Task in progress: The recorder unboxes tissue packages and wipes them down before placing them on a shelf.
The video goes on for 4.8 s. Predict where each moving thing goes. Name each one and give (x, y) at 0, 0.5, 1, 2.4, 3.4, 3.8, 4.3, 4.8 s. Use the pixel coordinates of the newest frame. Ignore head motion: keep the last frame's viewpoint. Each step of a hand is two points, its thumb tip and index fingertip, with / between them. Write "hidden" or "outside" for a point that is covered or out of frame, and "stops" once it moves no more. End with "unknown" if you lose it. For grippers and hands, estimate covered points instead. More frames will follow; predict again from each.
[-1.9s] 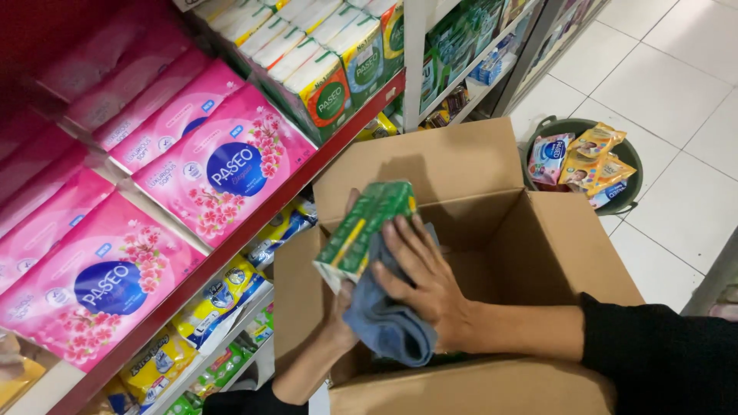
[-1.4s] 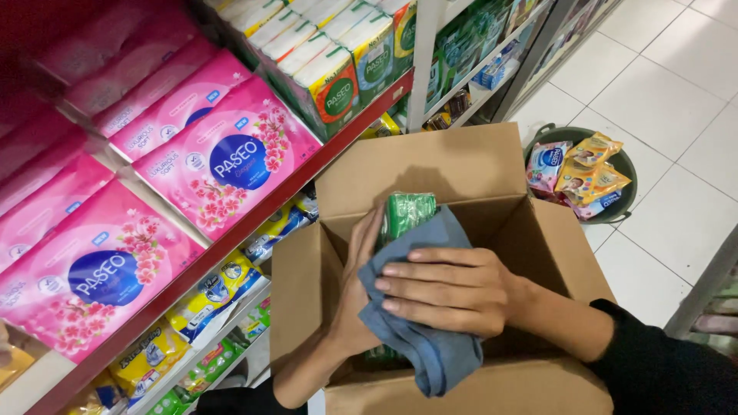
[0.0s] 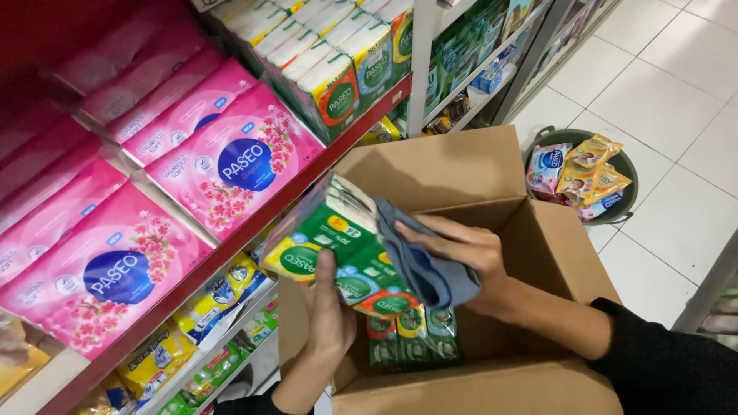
green Paseo tissue multipack (red, blue, yellow front): (340, 254) (325, 259) (286, 257) (370, 261) (402, 294) (408, 283) (386, 267) (332, 259)
blue cleaning cloth: (424, 263) (395, 284) (420, 310) (496, 291) (482, 183) (436, 208) (460, 226) (425, 365)
left hand: (324, 256)/(317, 231) (309, 249)/(307, 226) (236, 286)/(265, 234) (310, 238)/(346, 218) (360, 270)/(402, 261) (405, 276)/(384, 233) (350, 249)/(360, 229) (285, 257)/(321, 225)
right hand: (414, 268)/(408, 222) (397, 306)/(376, 223) (410, 311)/(390, 264) (464, 305)/(460, 280) (499, 168)/(470, 177) (419, 208)/(436, 195) (454, 219)/(451, 177) (425, 360)/(393, 343)

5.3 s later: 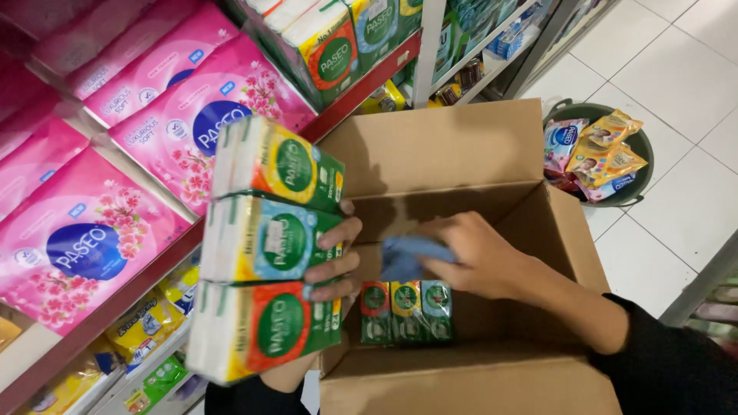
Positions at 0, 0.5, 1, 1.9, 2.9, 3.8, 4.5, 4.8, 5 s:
green Paseo tissue multipack (red, blue, yellow front): (271, 248) (309, 231) (323, 236) (408, 217) (439, 121) (429, 125) (403, 123) (381, 128) (373, 132)
blue cleaning cloth: (413, 257) (405, 276) (471, 237) (462, 248) (461, 253) (458, 250) (458, 241) (453, 238) (445, 245)
left hand: (287, 217)/(340, 207) (324, 222)/(386, 239) (322, 220)/(395, 254) (342, 254)/(355, 215) (357, 252)/(348, 223) (355, 247)/(344, 219) (358, 247)/(353, 205) (358, 251)/(350, 201) (360, 254)/(350, 203)
right hand: (422, 256)/(412, 235) (417, 286)/(421, 273) (464, 190)/(418, 159) (429, 187)/(417, 181) (470, 254)/(463, 239) (461, 277)/(458, 255) (457, 281)/(459, 256) (454, 293)/(457, 267) (418, 212)/(425, 183)

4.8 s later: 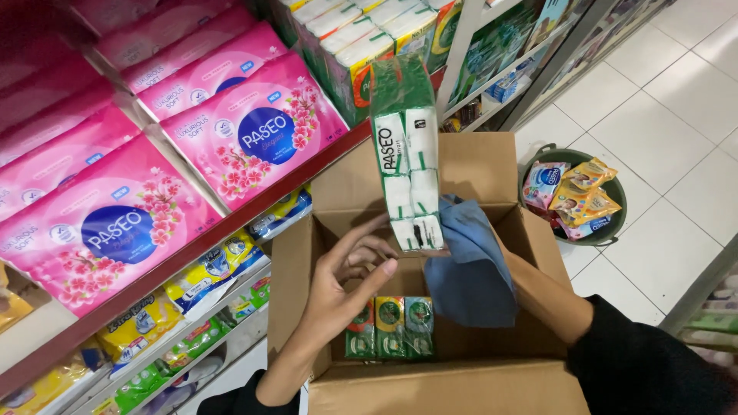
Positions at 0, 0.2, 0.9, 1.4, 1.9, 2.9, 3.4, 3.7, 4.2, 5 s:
green Paseo tissue multipack (red, blue, yellow front): (406, 156) (405, 159) (374, 238) (348, 278) (362, 268) (433, 271) (442, 245) (432, 55) outside outside
blue cleaning cloth: (469, 265) (471, 268) (446, 281) (452, 263) (426, 269) (399, 271) (387, 271) stops
left hand: (393, 267)/(386, 219) (394, 270)/(386, 221) (360, 288)/(351, 255) (371, 326)/(350, 263) (384, 316)/(357, 257) (380, 339)/(393, 353) (399, 350)/(318, 199) (388, 180)/outside (379, 80)/outside (358, 36)/outside
right hand: (466, 320)/(468, 294) (442, 236)/(449, 210) (431, 250)/(450, 205) (415, 253)/(425, 208) (415, 237)/(411, 232) (508, 316)/(551, 180) (536, 223)/(525, 161) (497, 120)/outside (448, 39)/outside outside

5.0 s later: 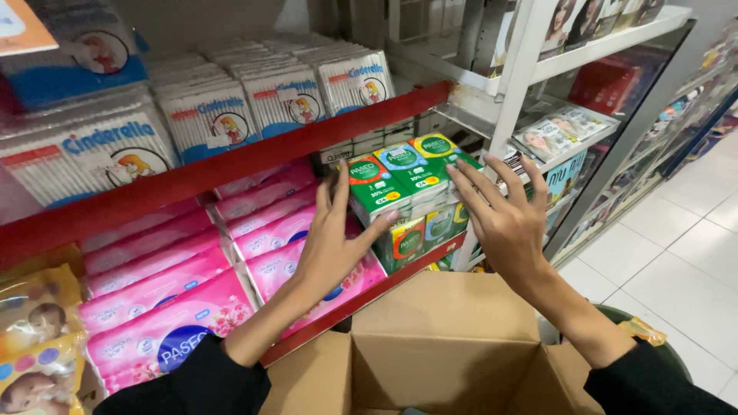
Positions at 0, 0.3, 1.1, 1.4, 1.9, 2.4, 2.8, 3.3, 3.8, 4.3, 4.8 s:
green Paseo tissue multipack (red, yellow, red front): outside outside outside outside outside outside outside outside outside (410, 403) (381, 412)
left hand: (393, 220)/(339, 158) (395, 228)/(340, 156) (401, 233)/(357, 162) (397, 231)/(357, 165) outside/(407, 407) outside outside outside outside outside/(385, 394) (332, 409)/(357, 386)
right hand: (463, 193)/(452, 164) (468, 187)/(456, 159) (475, 194)/(464, 161) (473, 193)/(464, 161) (457, 378)/(458, 364) outside outside/(459, 405) outside (440, 360)/(429, 381) outside outside

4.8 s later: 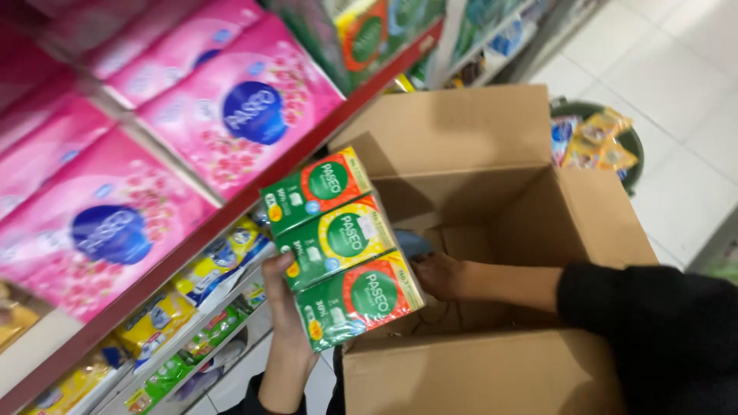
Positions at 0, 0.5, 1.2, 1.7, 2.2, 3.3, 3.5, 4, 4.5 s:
green Paseo tissue multipack (red, yellow, red front): (341, 249) (263, 266) (385, 198) (361, 222) (366, 189) (378, 224) (386, 228) (412, 233) (416, 263)
blue cleaning cloth: (412, 244) (458, 265) outside (381, 172) (366, 257) (403, 220) (431, 199) (428, 271) (474, 223)
left hand: (287, 255)/(316, 227) (144, 244)/(264, 173) (362, 174)/(406, 147) (336, 198)/(385, 176) (318, 201)/(383, 188) (329, 232)/(367, 191) (354, 241)/(377, 189) (399, 284)/(405, 187) (413, 298)/(410, 195)
right hand: (426, 283)/(409, 270) (479, 257)/(438, 220) outside (386, 223)/(367, 178) (369, 295)/(336, 265) (395, 254)/(381, 215) (422, 209)/(417, 169) (406, 275)/(394, 249) (478, 243)/(426, 194)

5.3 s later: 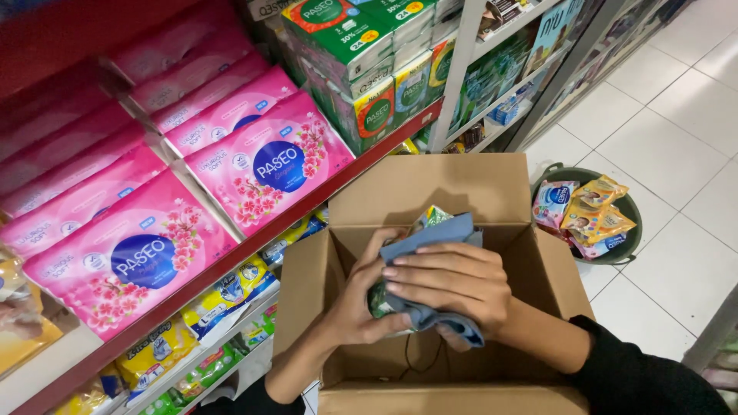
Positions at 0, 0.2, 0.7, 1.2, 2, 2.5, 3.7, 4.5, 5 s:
green Paseo tissue multipack (red, yellow, red front): (415, 265) (412, 290) (386, 267) (332, 250) (328, 237) (329, 249) (400, 297) (367, 260) (328, 249)
blue cleaning cloth: (436, 277) (448, 249) (462, 219) (411, 242) (444, 235) (421, 296) (505, 207) (387, 260) (405, 268)
left hand: (416, 321)/(414, 255) (415, 328)/(418, 264) (341, 276)/(375, 242) (262, 260)/(304, 219) (283, 248)/(306, 216) (325, 297)/(352, 247) (358, 290)/(399, 273) (320, 242)/(357, 219) (269, 261)/(327, 223)
right hand: (431, 317)/(398, 283) (450, 277)/(410, 249) (483, 214)/(462, 211) (388, 282)/(380, 207) (454, 261)/(456, 220) (413, 291)/(398, 284) (529, 213)/(482, 181) (383, 328)/(348, 263) (395, 305)/(376, 305)

